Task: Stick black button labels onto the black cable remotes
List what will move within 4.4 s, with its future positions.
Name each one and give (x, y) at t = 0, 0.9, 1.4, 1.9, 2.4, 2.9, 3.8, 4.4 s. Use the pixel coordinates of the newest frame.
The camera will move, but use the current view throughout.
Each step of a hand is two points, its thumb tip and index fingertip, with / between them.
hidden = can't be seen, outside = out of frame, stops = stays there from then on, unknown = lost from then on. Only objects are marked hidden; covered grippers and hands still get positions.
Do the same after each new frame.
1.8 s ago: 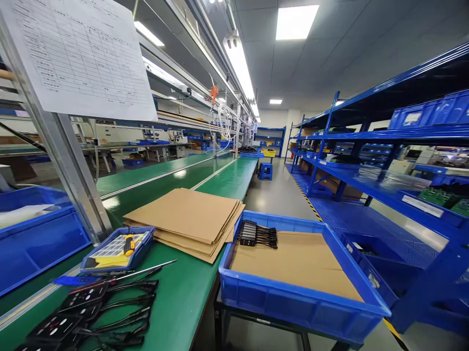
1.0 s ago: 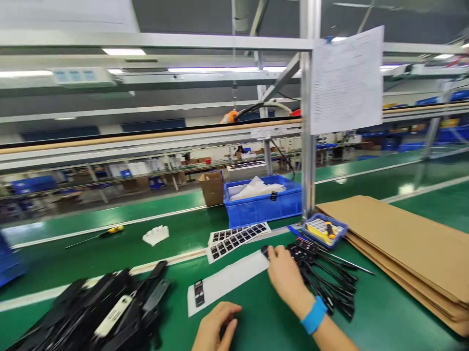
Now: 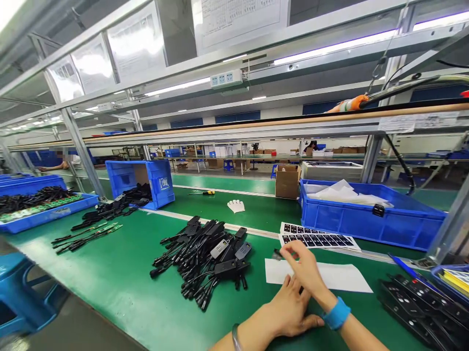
black button label: (278, 253) (331, 283) (331, 299) (326, 304) (328, 304) (325, 302) (311, 283) hidden
black cable remote: hidden (289, 269) (322, 299) (325, 304) (327, 304) (325, 304) (313, 291) (399, 283)
right hand: (283, 251)/(283, 254) (342, 276)/(340, 280) (334, 280)/(333, 285) (328, 287)/(327, 290) (327, 286)/(327, 291) (324, 288)/(325, 281) (317, 295)/(311, 273) (396, 285)/(384, 269)

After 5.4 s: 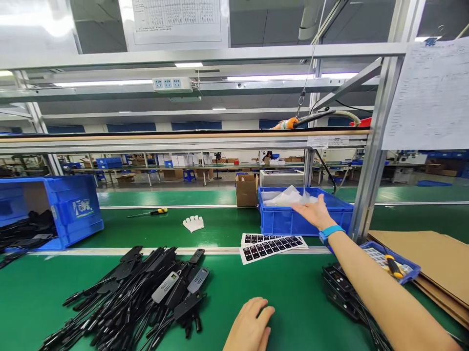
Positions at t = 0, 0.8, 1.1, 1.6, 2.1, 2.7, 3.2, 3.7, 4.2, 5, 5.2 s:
sheet of black button labels: (273, 249) (272, 241) (274, 315) outside outside outside outside outside outside outside outside
left hand: (260, 333)/(272, 311) (258, 318)/(267, 300) (262, 331)/(264, 324) outside outside outside outside outside outside outside outside
right hand: (309, 200)/(300, 203) (271, 237)/(273, 239) (277, 324)/(282, 340) outside outside outside outside outside outside outside outside

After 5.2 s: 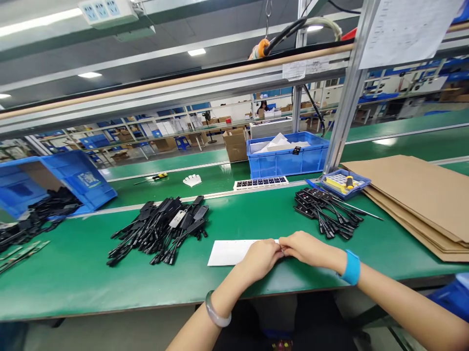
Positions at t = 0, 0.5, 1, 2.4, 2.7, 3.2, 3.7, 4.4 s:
sheet of black button labels: (258, 252) (259, 250) (258, 253) (254, 249) (255, 247) (251, 246) (246, 245) (245, 238)
left hand: (282, 255)/(279, 254) (276, 249)/(270, 250) (228, 266)/(227, 269) (214, 263)/(216, 267) (233, 255)/(235, 259) (229, 254)/(233, 254) (216, 253)/(217, 253) (205, 249)/(206, 243)
right hand: (284, 251)/(287, 254) (284, 250)/(284, 250) (283, 249)/(288, 251) (247, 258)/(248, 260) (248, 254)/(248, 258) (264, 249)/(265, 247) (276, 240)/(279, 238) (288, 213)/(285, 215)

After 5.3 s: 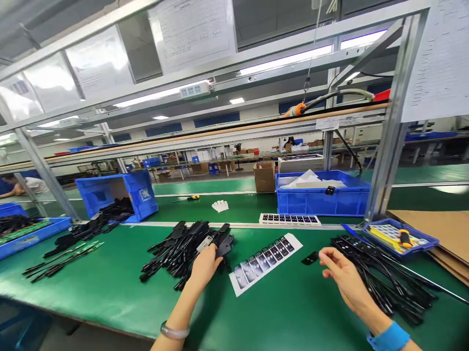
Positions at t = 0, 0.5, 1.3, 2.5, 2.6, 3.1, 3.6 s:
black button label: (311, 258) (300, 241) (293, 267) (295, 271) (296, 271) (293, 271) (286, 265)
black cable remote: (222, 250) (277, 253) (292, 270) (294, 272) (294, 272) (293, 272) (286, 266)
left hand: (218, 257)/(215, 251) (279, 239)/(282, 262) (299, 285)/(296, 263) (300, 280)/(296, 263) (299, 281)/(297, 263) (297, 278)/(298, 265) (281, 256)/(287, 257)
right hand: (318, 253)/(318, 255) (309, 235)/(309, 240) (294, 252)/(296, 259) (293, 256)/(296, 262) (292, 257)/(296, 262) (292, 256)/(296, 249) (284, 276)/(284, 250)

